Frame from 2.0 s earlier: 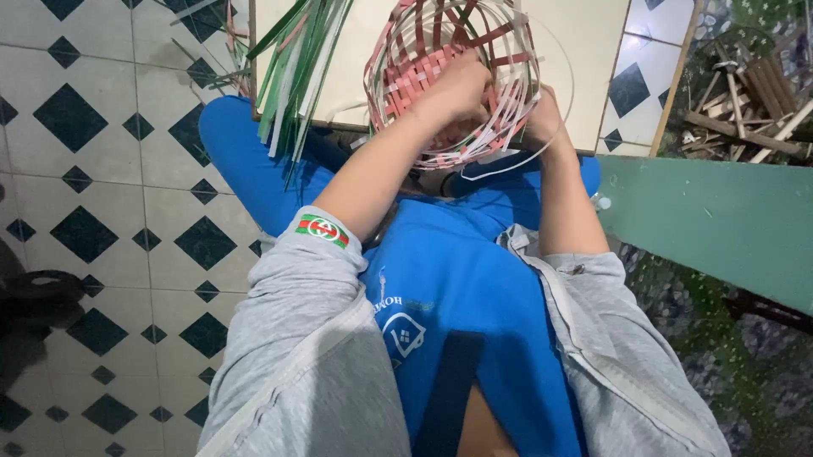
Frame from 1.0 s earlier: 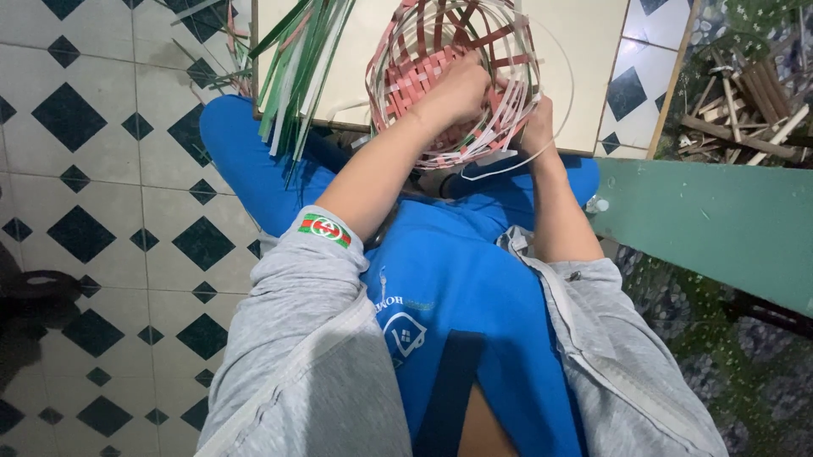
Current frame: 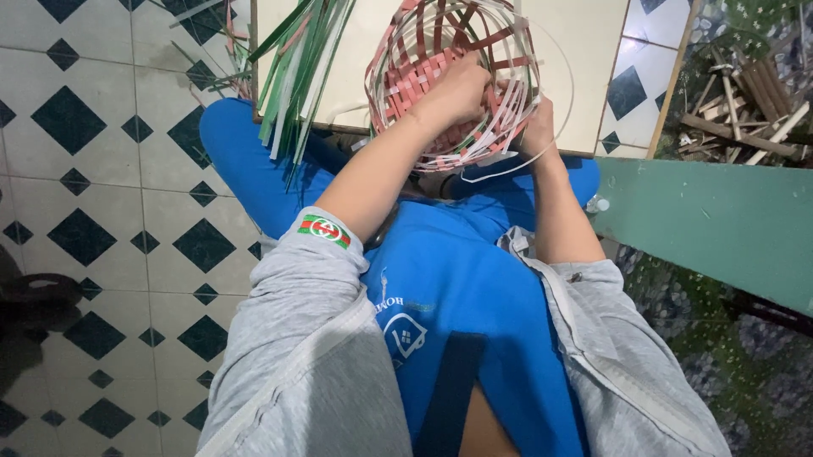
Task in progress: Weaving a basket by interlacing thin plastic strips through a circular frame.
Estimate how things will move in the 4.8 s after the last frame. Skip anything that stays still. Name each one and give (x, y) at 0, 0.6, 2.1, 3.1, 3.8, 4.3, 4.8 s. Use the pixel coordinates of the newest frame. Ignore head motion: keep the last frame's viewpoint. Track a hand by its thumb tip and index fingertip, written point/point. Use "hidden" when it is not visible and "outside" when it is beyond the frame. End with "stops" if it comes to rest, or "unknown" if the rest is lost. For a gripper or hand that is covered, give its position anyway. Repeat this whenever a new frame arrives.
pink and white woven plastic basket: (451, 80) (451, 80) (452, 80) (459, 81) (458, 88) (481, 78) (500, 62)
left hand: (481, 119)/(476, 109) (478, 116)/(478, 107) (475, 121)/(489, 88) (437, 153)/(440, 164) (385, 92)/(360, 57) (407, 17)/outside (416, 2)/outside
right hand: (496, 101)/(499, 83) (496, 103)/(498, 82) (498, 104)/(495, 90) (549, 81)/(549, 76) (557, 83)/(552, 77) (570, 94)/(563, 95) (592, 90)/(586, 84)

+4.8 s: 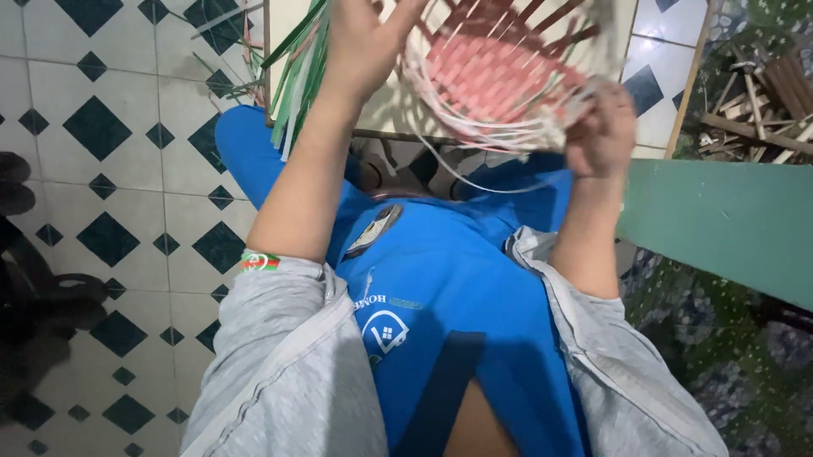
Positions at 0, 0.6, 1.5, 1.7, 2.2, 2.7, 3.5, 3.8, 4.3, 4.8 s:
pink and white woven plastic basket: (502, 61) (476, 81) (487, 82) (482, 79) (477, 66) (466, 81) stops
left hand: (416, 4)/outside (407, 59)/(411, 11) (445, 89)/(449, 12) (467, 103)/(488, 70) (467, 109)/(483, 90) (439, 141)/(473, 110) (448, 141)/(467, 123) (458, 139)/(478, 117) (458, 145)/(481, 115) (457, 143)/(479, 108)
right hand: (596, 86)/(591, 80) (586, 106)/(583, 97) (625, 106)/(625, 102) (599, 86)/(587, 84) (556, 75)/(546, 85) (525, 103)/(521, 102) (514, 113)/(506, 111) (513, 99)/(507, 100) (515, 108)/(515, 107) (512, 110)/(512, 106)

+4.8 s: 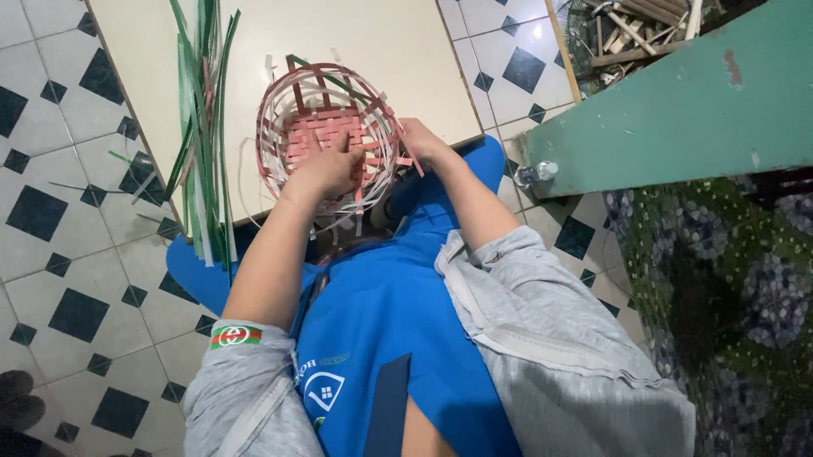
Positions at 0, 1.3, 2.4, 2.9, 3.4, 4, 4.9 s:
pink and white woven plastic basket: (329, 141) (328, 149) (328, 151) (327, 150) (325, 155) (334, 165) (331, 169)
left hand: (355, 189)/(362, 152) (350, 197)/(353, 188) (349, 198)/(359, 136) (340, 196)/(364, 138) (339, 211)/(354, 162) (321, 201)/(347, 150) (321, 209)/(348, 155)
right hand: (379, 143)/(378, 140) (373, 153)/(377, 156) (368, 144)/(365, 140) (367, 139)/(363, 138) (354, 121)/(357, 122) (350, 121)/(356, 126) (337, 129)/(335, 123)

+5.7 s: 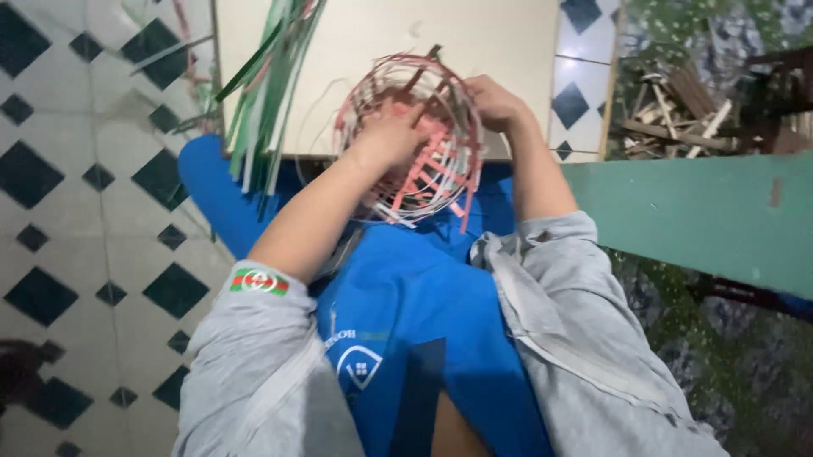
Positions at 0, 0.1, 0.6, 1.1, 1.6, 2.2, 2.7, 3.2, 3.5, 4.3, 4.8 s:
pink and white woven plastic basket: (409, 137) (407, 138) (408, 148) (405, 146) (405, 142) (406, 141) (404, 139) (404, 140) (401, 139) (389, 112) (410, 131)
left hand: (402, 148)/(435, 135) (391, 150)/(438, 133) (405, 183)/(440, 139) (412, 178)/(440, 129) (418, 103)/(428, 84) (409, 116)/(421, 98) (403, 118)/(418, 96) (397, 114)/(425, 96) (413, 112)/(421, 97) (438, 112)/(458, 77) (438, 128)/(452, 112)
right hand: (450, 106)/(449, 110) (450, 115)/(446, 114) (447, 128)/(445, 124) (453, 133)/(450, 122) (448, 114)/(450, 117) (442, 117)/(442, 107) (481, 108)/(478, 97) (492, 92)/(488, 83) (457, 113)/(457, 111) (455, 120)/(455, 119) (464, 118)/(465, 113)

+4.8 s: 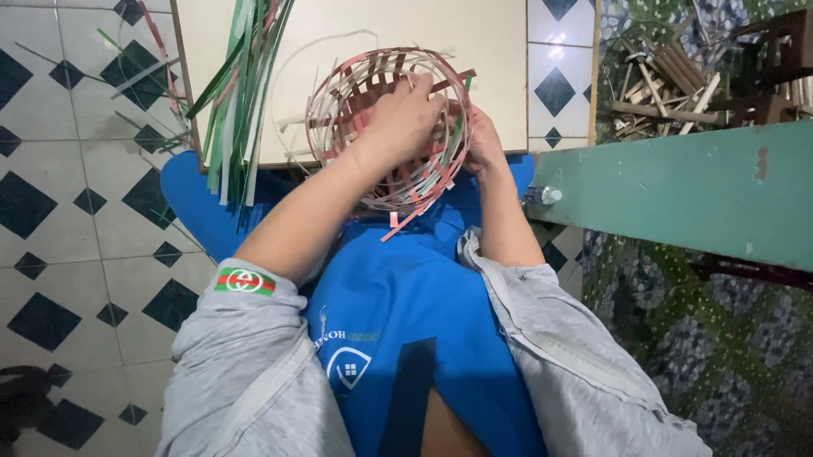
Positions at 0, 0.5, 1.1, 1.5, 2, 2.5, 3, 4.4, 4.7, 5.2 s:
left hand: (416, 125)/(428, 108) (397, 175)/(426, 137) (398, 173)/(427, 144) (387, 157)/(430, 142) (381, 161)/(433, 143) (394, 173)/(436, 145) (399, 182)/(430, 146) (400, 190)/(430, 150) (399, 189)/(431, 152) (402, 186)/(439, 146)
right hand: (442, 113)/(443, 108) (461, 114)/(456, 115) (441, 115)/(449, 111) (446, 114)/(449, 116) (445, 116)/(449, 114) (455, 121)/(454, 114) (442, 113)/(450, 102) (450, 120)/(458, 110) stops

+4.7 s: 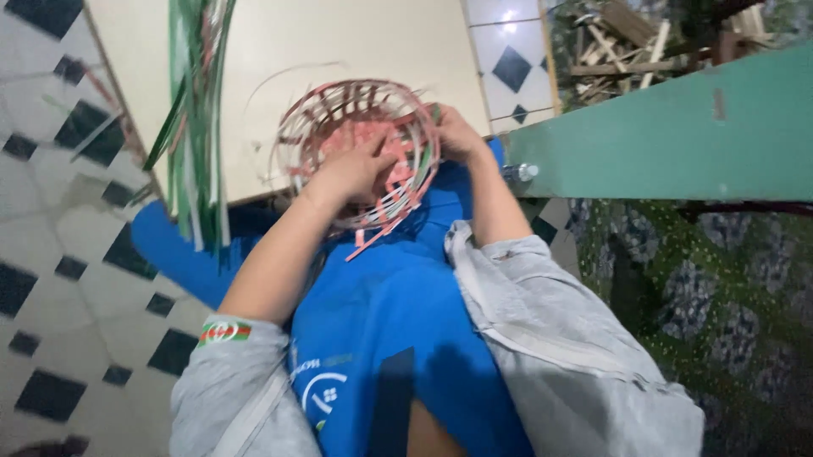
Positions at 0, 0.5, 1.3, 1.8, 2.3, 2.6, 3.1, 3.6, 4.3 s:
pink and white woven plastic basket: (358, 155) (354, 152) (359, 151) (353, 153) (361, 127) (360, 131) (353, 128) stops
left hand: (371, 202)/(396, 159) (372, 200)/(401, 152) (387, 196)/(401, 140) (296, 173)/(247, 146) (313, 128)/(255, 84) (332, 129)/(341, 93) (342, 163)/(364, 134) (336, 164)/(361, 138) (335, 170)/(363, 144)
right hand: (407, 131)/(412, 119) (413, 128)/(413, 115) (406, 116)/(412, 113) (401, 112)/(414, 107) (410, 115)/(413, 108) (406, 120)/(412, 109) (398, 121)/(399, 119) stops

